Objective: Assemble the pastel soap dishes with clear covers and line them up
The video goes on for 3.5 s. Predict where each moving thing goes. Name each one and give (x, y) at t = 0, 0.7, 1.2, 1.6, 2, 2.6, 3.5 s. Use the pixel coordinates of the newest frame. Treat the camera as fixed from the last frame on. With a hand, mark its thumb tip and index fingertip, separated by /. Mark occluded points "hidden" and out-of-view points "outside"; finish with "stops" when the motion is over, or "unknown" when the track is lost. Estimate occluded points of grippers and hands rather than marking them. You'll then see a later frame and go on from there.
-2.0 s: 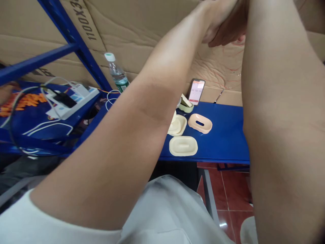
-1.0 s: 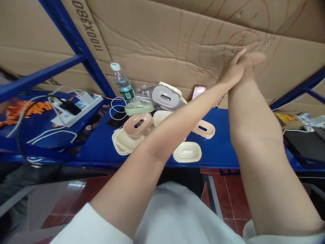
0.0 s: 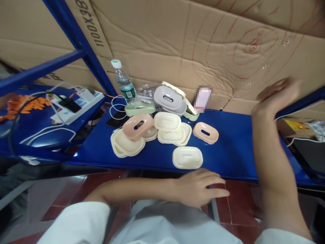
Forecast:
pink slotted soap dish: (206, 133) (203, 130) (203, 130) (208, 127) (188, 146) (173, 155) (172, 155)
cream oval tray: (187, 157) (185, 154) (185, 154) (187, 155) (175, 156) (167, 162) hidden
left hand: (214, 196)/(228, 192) (180, 169)/(184, 162) (179, 166)/(182, 162) (179, 167)/(183, 163) (166, 166)/(171, 156) (163, 167)/(166, 157) (163, 164)/(166, 157)

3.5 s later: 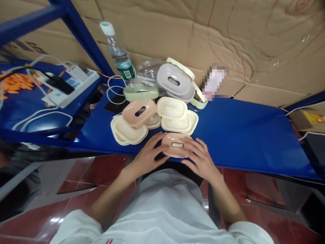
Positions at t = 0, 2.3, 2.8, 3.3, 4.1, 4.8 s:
clear cover with sticker: (141, 89) (142, 89) (138, 92) (139, 91) (179, 143) (174, 146)
left hand: (167, 153)/(171, 147) (145, 95)/(136, 79) (139, 101)/(129, 83) (139, 106)/(125, 85) (172, 157)/(176, 140) (168, 159)/(171, 141)

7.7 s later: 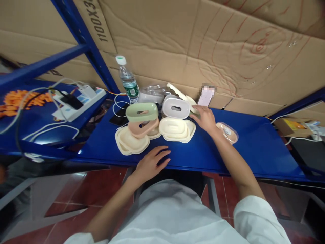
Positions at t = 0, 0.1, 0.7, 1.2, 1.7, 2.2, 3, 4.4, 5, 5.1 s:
cream oval tray: (191, 103) (191, 102) (197, 106) (180, 152) (181, 155) (181, 162) hidden hidden hidden hidden
gray slotted soap dish: (176, 108) (176, 108) (176, 108) (176, 108) (172, 109) (188, 145) (185, 161) (180, 162) stops
clear cover with sticker: (155, 90) (155, 90) (155, 90) (155, 90) (155, 90) (155, 90) (155, 90) (155, 86) (181, 160) (182, 160)
left hand: (168, 158)/(170, 152) (168, 158)/(171, 152) (168, 158)/(171, 152) (171, 166)/(175, 159) (169, 166)/(169, 163) (172, 170)/(172, 163) (170, 171)/(174, 163) (173, 174)/(172, 162) (173, 171)/(174, 151) (172, 171)/(173, 151)
right hand: (191, 112)/(192, 107) (192, 110)/(192, 109) (199, 117)/(200, 114) (194, 160)/(188, 157) (178, 118)/(174, 115) (197, 163)/(194, 156) (190, 177)/(184, 172) (157, 91)/(156, 80) (187, 177)/(186, 166) (187, 176)/(184, 167)

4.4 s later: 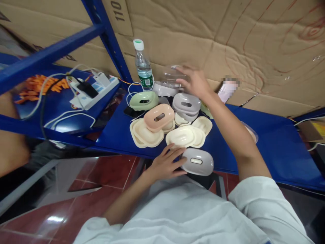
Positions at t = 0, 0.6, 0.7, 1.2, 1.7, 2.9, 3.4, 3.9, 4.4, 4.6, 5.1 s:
gray slotted soap dish: (197, 161) (196, 161) (197, 161) (195, 161) (195, 159) (271, 154) stops
clear cover with sticker: (174, 77) (196, 158) (196, 157) (194, 158) (195, 156) (273, 152) stops
cream oval tray: (179, 137) (179, 137) (179, 137) (179, 137) (179, 137) (179, 138) (182, 145) (183, 146) hidden hidden hidden
cream oval tray: (195, 138) (195, 138) (195, 138) (195, 138) (195, 138) (194, 143) (221, 145) (224, 143) stops
gray slotted soap dish: (186, 104) (186, 104) (186, 104) (186, 104) (186, 104) (186, 104) (186, 104) (187, 103) (187, 147) stops
left hand: (186, 171)/(186, 160) (186, 168)/(189, 149) (185, 168)/(189, 149) (185, 168)/(189, 154) (185, 166)/(189, 153) (175, 153)/(181, 152) (177, 156)/(185, 155) (178, 156)/(184, 150) (179, 157)/(183, 147) (179, 158)/(184, 150) (139, 116)/(141, 106)
right hand: (176, 83)/(175, 70) (200, 175)/(202, 166) (200, 174)/(199, 166) (205, 175)/(196, 171) (199, 172)/(196, 163) (196, 162)/(196, 148) (222, 157)/(222, 148) (191, 114)/(190, 108) (195, 162)/(191, 155) (192, 161)/(187, 153) (192, 161)/(190, 149)

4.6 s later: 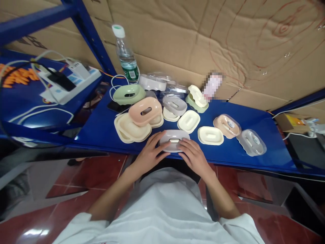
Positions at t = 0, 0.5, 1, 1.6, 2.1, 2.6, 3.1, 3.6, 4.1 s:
green slotted soap dish: (129, 94) (129, 94) (130, 90) (173, 131) (160, 104) (179, 106) stops
clear cover with sticker: (157, 78) (157, 78) (157, 78) (157, 78) (157, 78) (157, 78) (160, 79) (171, 74) (183, 147)
left hand: (168, 152)/(172, 144) (122, 110)/(125, 100) (125, 108)/(124, 103) (164, 144)/(173, 139) (156, 117)/(159, 112) (174, 111)/(178, 109) (163, 82)/(165, 71) (170, 79)/(178, 63) (173, 157)/(184, 153)
right hand: (180, 154)/(175, 147) (180, 154)/(178, 142) (180, 153)/(179, 140) (184, 152)/(194, 135) (186, 151)/(189, 136) (186, 151)/(186, 138) (186, 150)/(185, 139) (186, 150)/(186, 139) (184, 168)/(201, 153)

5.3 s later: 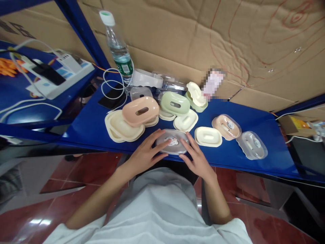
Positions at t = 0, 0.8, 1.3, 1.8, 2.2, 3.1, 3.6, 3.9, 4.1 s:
gray slotted soap dish: (172, 143) (171, 144) (171, 143) (170, 143) (171, 143) (213, 130) (241, 116) (235, 117) (236, 117)
clear cover with sticker: (172, 141) (171, 142) (171, 142) (170, 141) (171, 141) (215, 128) (242, 113) (236, 114) (238, 115)
left hand: (164, 153)/(172, 141) (165, 155)/(167, 140) (164, 154)/(166, 138) (163, 154)/(165, 138) (164, 155)/(166, 137) (162, 151)/(165, 134) (162, 150)/(167, 142) stops
right hand: (181, 155)/(182, 139) (179, 156)/(182, 139) (179, 155)/(182, 136) (178, 156)/(178, 141) (177, 156)/(177, 140) (212, 143)/(228, 129) (239, 120)/(247, 111) (240, 122)/(244, 115) (246, 120)/(247, 115)

